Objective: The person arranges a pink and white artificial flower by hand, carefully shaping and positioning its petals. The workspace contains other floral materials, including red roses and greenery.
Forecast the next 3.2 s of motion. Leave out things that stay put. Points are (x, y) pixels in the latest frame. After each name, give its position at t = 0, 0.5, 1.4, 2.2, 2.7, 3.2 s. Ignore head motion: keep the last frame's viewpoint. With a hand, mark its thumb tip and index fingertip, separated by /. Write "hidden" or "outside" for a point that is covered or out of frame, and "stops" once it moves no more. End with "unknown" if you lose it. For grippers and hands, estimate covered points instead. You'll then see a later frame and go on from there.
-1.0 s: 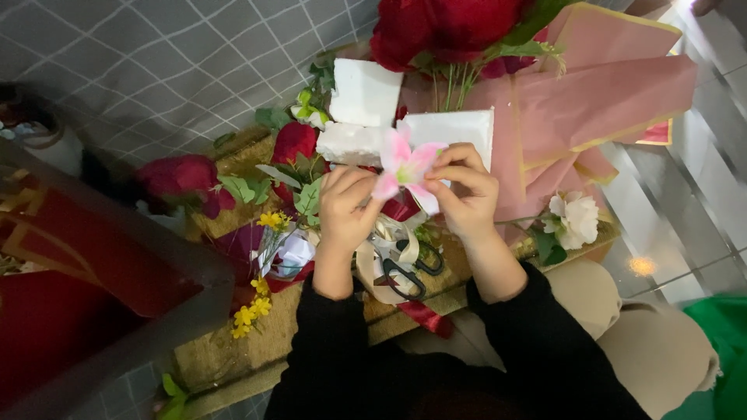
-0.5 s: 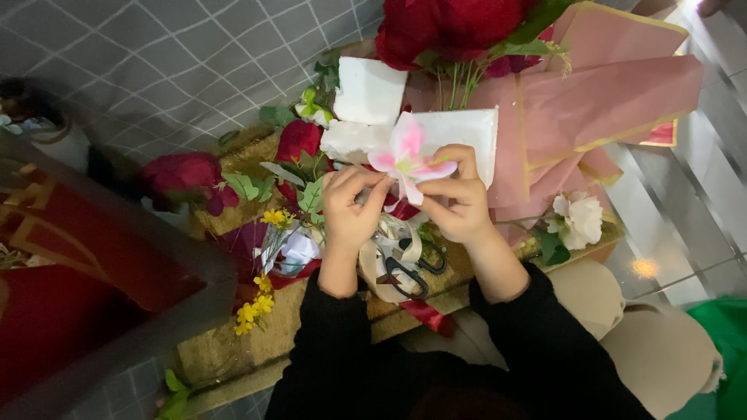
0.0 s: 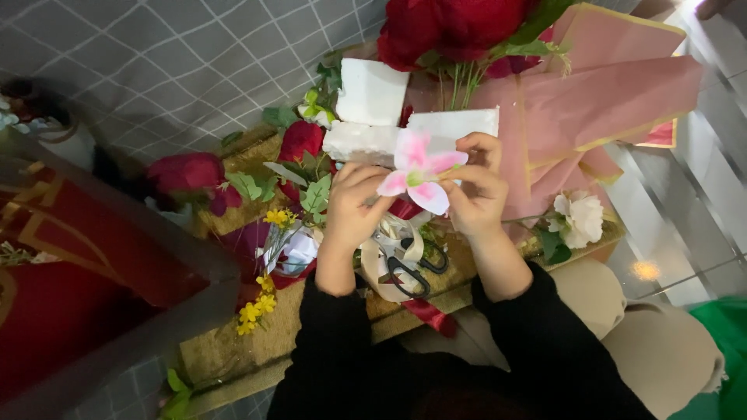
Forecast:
pink and white artificial lily: (417, 174) (387, 198) (356, 131) (343, 164) (337, 208) (358, 210)
left hand: (394, 179)/(395, 182) (387, 193)/(378, 189) (385, 172)/(389, 174) (366, 192)/(368, 190) (354, 236)/(358, 239) (370, 238)/(370, 235)
right hand: (441, 178)/(441, 175) (443, 181)/(437, 165) (389, 205)/(385, 205) (371, 234)/(372, 225) (366, 257)/(363, 246) (374, 241)/(378, 207)

